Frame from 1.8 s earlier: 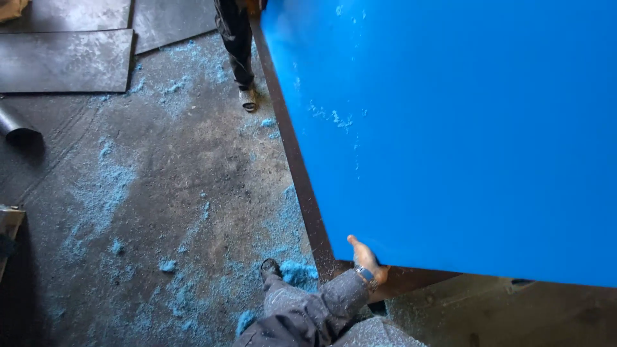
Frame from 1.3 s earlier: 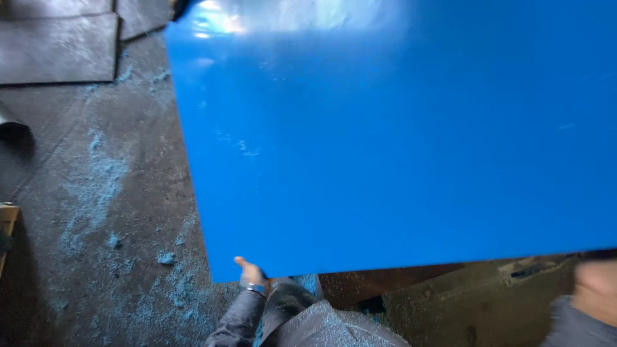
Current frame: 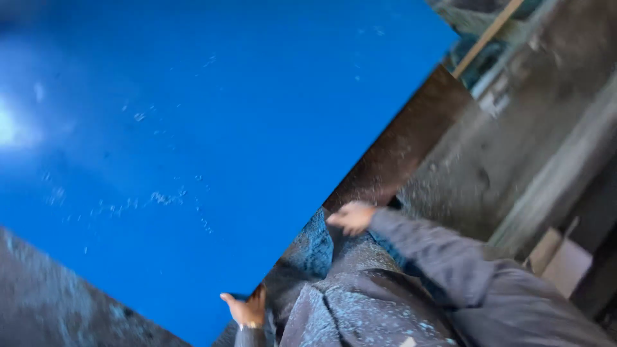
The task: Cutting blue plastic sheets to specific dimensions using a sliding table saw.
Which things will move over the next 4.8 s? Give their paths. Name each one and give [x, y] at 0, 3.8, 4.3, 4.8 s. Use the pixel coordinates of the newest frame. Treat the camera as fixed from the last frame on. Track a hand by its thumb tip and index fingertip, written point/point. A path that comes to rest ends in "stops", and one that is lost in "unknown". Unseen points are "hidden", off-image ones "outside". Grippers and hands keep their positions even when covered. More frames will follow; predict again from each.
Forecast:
large blue plastic sheet: [193, 125] [348, 173] [338, 168] [328, 178]
right hand: [327, 216]/[338, 219] [424, 323]/[408, 329] [420, 318]/[405, 335] [418, 325]/[410, 320]

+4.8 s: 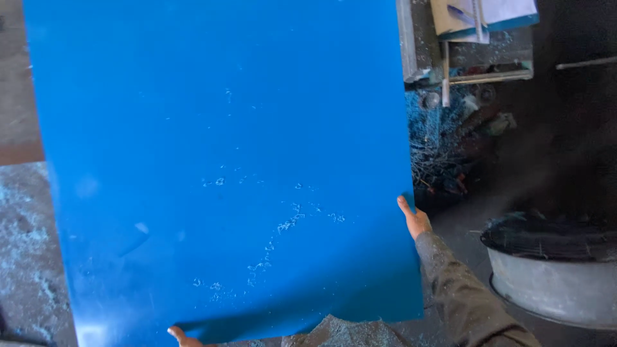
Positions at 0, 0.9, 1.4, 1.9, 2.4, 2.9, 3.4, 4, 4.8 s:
large blue plastic sheet: [227, 154] outside stops
left hand: [173, 333]/[189, 330] [353, 259]/[333, 259] [507, 138]/[495, 129] outside outside outside outside outside outside
right hand: [401, 200]/[404, 203] [452, 273]/[454, 284] [524, 177]/[517, 185] [539, 18]/[530, 27] outside outside outside outside outside

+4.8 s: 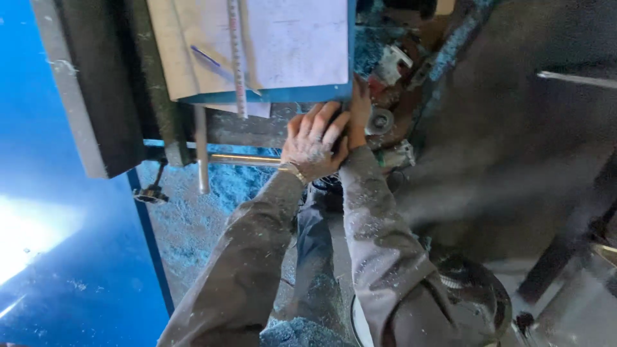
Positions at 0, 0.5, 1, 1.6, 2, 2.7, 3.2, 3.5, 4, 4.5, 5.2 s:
large blue plastic sheet: [58, 212] [58, 212] [58, 212] [58, 212] [58, 212] [58, 212] [30, 301] [55, 292] [38, 288] [46, 282] [39, 277]
left hand: [344, 139]/[348, 111] [350, 144]/[352, 115] [360, 166]/[361, 128] outside outside outside outside outside outside outside outside
right hand: [345, 88]/[345, 74] [362, 85]/[359, 74] [375, 163]/[371, 163] outside outside outside outside outside outside outside outside

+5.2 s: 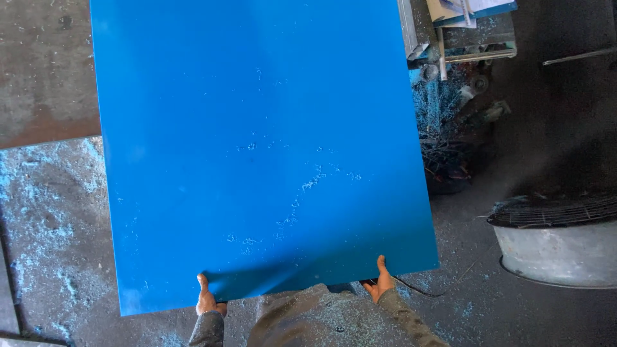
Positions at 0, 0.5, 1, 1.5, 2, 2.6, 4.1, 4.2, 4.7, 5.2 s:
large blue plastic sheet: [260, 140] [259, 139] [261, 138] [259, 135] [262, 127] [264, 119] [261, 74] [260, 78] [252, 70] [264, 66]
left hand: [196, 276]/[211, 275] [196, 276]/[210, 279] [195, 271]/[211, 273] [196, 262]/[210, 265] [200, 254]/[210, 254] [243, 270]/[234, 234] [254, 171]/[258, 126] [254, 168]/[259, 122] [255, 158]/[258, 110] [253, 149]/[256, 101]
right hand: [381, 256]/[374, 259] [382, 255]/[375, 258] [382, 250]/[375, 253] [368, 265]/[372, 270] [388, 253]/[387, 216] [386, 242]/[382, 201] [377, 155]/[377, 114] [379, 153]/[377, 111] [377, 140]/[377, 100] [378, 132]/[376, 91]

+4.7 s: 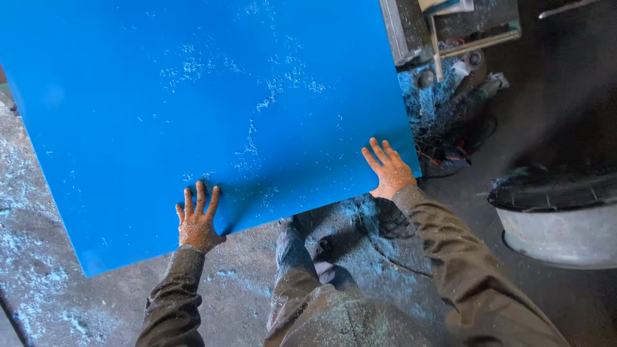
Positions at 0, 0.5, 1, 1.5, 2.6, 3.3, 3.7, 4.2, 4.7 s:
large blue plastic sheet: [207, 106] [217, 100] [208, 91] [216, 100] [224, 115] [213, 115] [215, 113] [223, 112] [217, 111]
left hand: [226, 242]/[218, 187] [222, 233]/[213, 179] [217, 223]/[208, 166] [227, 235]/[220, 178] [223, 233]/[215, 178] [221, 230]/[212, 174] [218, 226]/[207, 170] stops
right hand: [369, 195]/[364, 150] [370, 186]/[362, 141] [369, 176]/[363, 128] [376, 189]/[372, 140] [375, 185]/[362, 138] [382, 179]/[367, 132] [381, 175]/[364, 128] [381, 170]/[364, 121] [376, 172]/[365, 121]

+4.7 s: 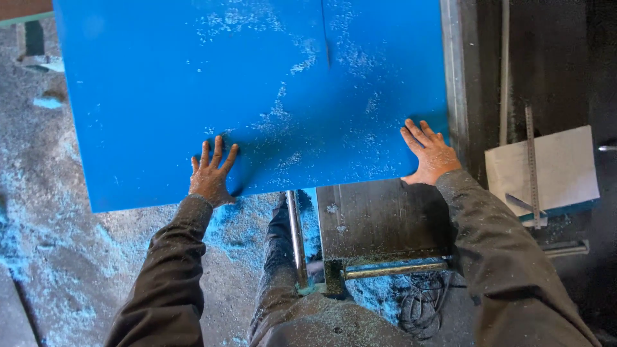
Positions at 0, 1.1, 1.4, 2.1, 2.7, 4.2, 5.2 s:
large blue plastic sheet: [258, 94] [257, 96] [256, 96] [260, 109] [262, 112] [180, 107] [340, 113]
left hand: [236, 205]/[237, 146] [235, 203]/[236, 143] [234, 201]/[234, 140] [230, 195]/[230, 132] [227, 187]/[228, 122] [220, 185]/[219, 116] [226, 209]/[223, 190]
right hand: [404, 181]/[403, 127] [407, 181]/[406, 125] [408, 177]/[405, 122] [409, 170]/[408, 113] [411, 161]/[408, 103] [444, 222]/[448, 204] [395, 214]/[381, 209]

